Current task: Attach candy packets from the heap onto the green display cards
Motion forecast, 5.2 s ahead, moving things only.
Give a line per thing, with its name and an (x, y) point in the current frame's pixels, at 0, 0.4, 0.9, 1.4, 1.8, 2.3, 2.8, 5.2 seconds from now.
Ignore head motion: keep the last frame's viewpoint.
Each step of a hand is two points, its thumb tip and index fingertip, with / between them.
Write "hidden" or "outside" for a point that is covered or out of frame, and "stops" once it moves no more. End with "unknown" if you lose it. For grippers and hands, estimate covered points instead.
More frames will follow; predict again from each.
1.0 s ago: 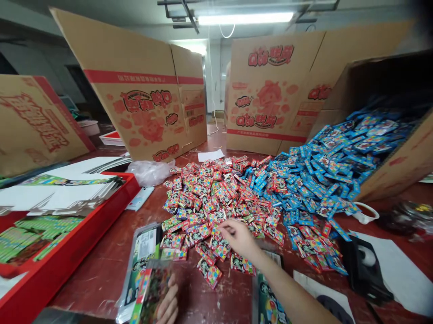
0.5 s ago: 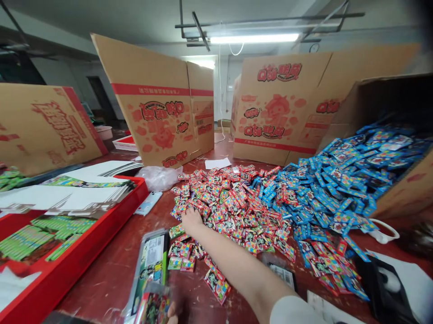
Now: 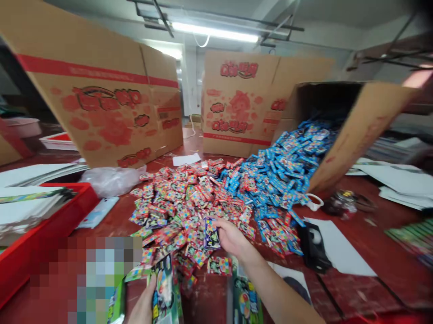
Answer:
green display card in clear sleeve: (166, 293) (201, 301) (204, 322) outside outside (232, 319) (231, 320) hidden
purple candy packet: (212, 233) (244, 249) (246, 251) (226, 264) (220, 270) hidden hidden hidden
left hand: (158, 275)/(162, 273) (188, 268)/(187, 265) (194, 281)/(192, 277) (222, 293)/(219, 282) (218, 289)/(217, 281) (222, 298)/(222, 288) (218, 296)/(221, 288) unknown
right hand: (213, 223)/(209, 218) (247, 253)/(245, 248) (252, 260)/(251, 244) (227, 257)/(218, 255) (224, 279)/(218, 269) (225, 304)/(212, 279) (223, 301)/(211, 278) (269, 210)/(270, 210)

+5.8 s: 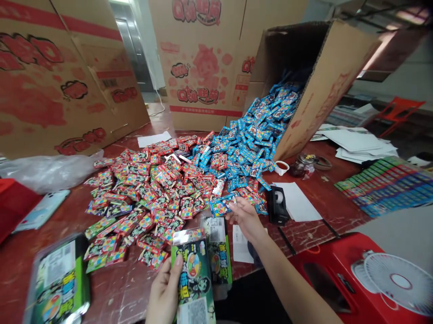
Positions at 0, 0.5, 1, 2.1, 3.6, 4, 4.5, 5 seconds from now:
green display card in clear sleeve: (193, 283) (201, 305) (198, 312) outside (200, 279) (232, 280) stops
blue candy packet: (223, 204) (203, 221) (196, 247) hidden hidden hidden hidden hidden
left hand: (183, 259)/(183, 251) (196, 273)/(196, 262) (191, 275)/(194, 271) (185, 289)/(186, 276) (197, 256)/(189, 248) (240, 241)/(235, 241) (241, 245)/(238, 246) (241, 247)/(238, 248)
right hand: (231, 206)/(232, 203) (204, 231)/(203, 209) (199, 246)/(193, 239) (190, 276)/(185, 267) (231, 238)/(227, 231) (246, 226)/(243, 223) (249, 227)/(244, 227) (243, 230)/(237, 217)

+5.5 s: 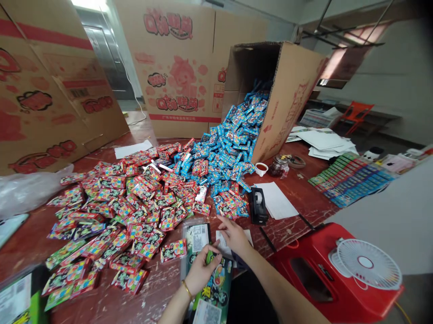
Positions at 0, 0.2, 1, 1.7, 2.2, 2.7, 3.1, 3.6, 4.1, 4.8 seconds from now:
green display card in clear sleeve: (212, 295) (213, 294) (206, 296) (204, 300) (187, 275) outside outside outside outside outside
left hand: (223, 255)/(220, 256) (223, 255)/(220, 256) (207, 241)/(210, 248) (215, 255)/(205, 242) (177, 266)/(159, 230) (177, 309)/(158, 276) (178, 303)/(166, 293) (185, 294)/(186, 284) (197, 291)/(195, 282) (201, 274)/(203, 270)
right hand: (225, 231)/(217, 216) (224, 232)/(218, 217) (219, 244)/(217, 223) (211, 252)/(207, 235) (199, 276)/(203, 234) (204, 268)/(213, 245) (195, 282)/(204, 257) (200, 282)/(212, 252) (212, 276)/(218, 254) (201, 271)/(209, 270)

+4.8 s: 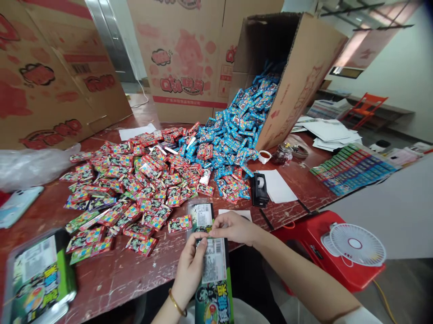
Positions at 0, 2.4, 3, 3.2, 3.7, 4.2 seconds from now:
green display card in clear sleeve: (202, 219) (204, 232) (204, 236) (203, 241) (203, 248) (192, 246)
right hand: (207, 236)/(213, 237) (217, 209)/(209, 207) (195, 216)/(202, 218) (197, 216)/(204, 221) (217, 211)/(222, 218) (206, 223)/(209, 215)

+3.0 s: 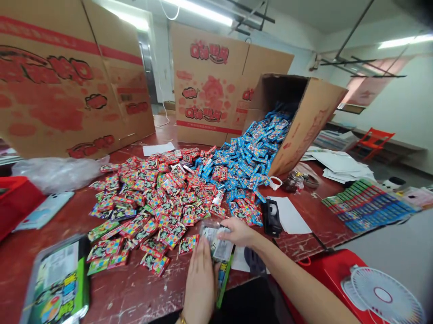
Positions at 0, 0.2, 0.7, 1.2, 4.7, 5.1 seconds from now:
green display card in clear sleeve: (220, 259) (221, 265) (223, 272) (211, 268) (145, 253) (173, 249)
green candy packet: hidden hidden hidden hidden (217, 189) (223, 200)
left hand: (214, 262)/(208, 241) (217, 246)/(216, 235) (197, 269)/(188, 292) (214, 246)/(210, 260) (132, 256)/(134, 254) (165, 251)/(161, 250)
right hand: (215, 236)/(220, 239) (222, 236)/(226, 242) (239, 233)/(244, 241) (230, 244)/(230, 236) (227, 179)/(218, 186) (227, 201)/(228, 189)

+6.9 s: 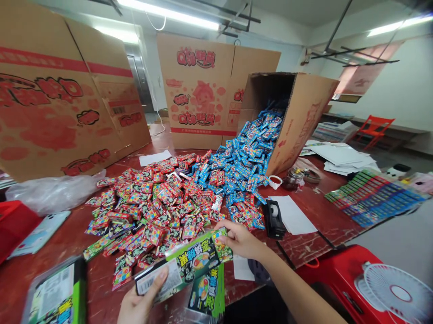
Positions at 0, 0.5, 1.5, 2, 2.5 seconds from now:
green display card in clear sleeve: (179, 268) (191, 269) (195, 297) (152, 313) (143, 306)
left hand: (166, 272)/(168, 267) (176, 268)/(178, 266) (195, 274)/(195, 284) (152, 288)/(151, 306) (140, 281)/(141, 299)
right hand: (220, 239)/(214, 234) (217, 251)/(221, 244) (217, 280)/(214, 262) (173, 231)/(173, 232) (187, 242)/(190, 235)

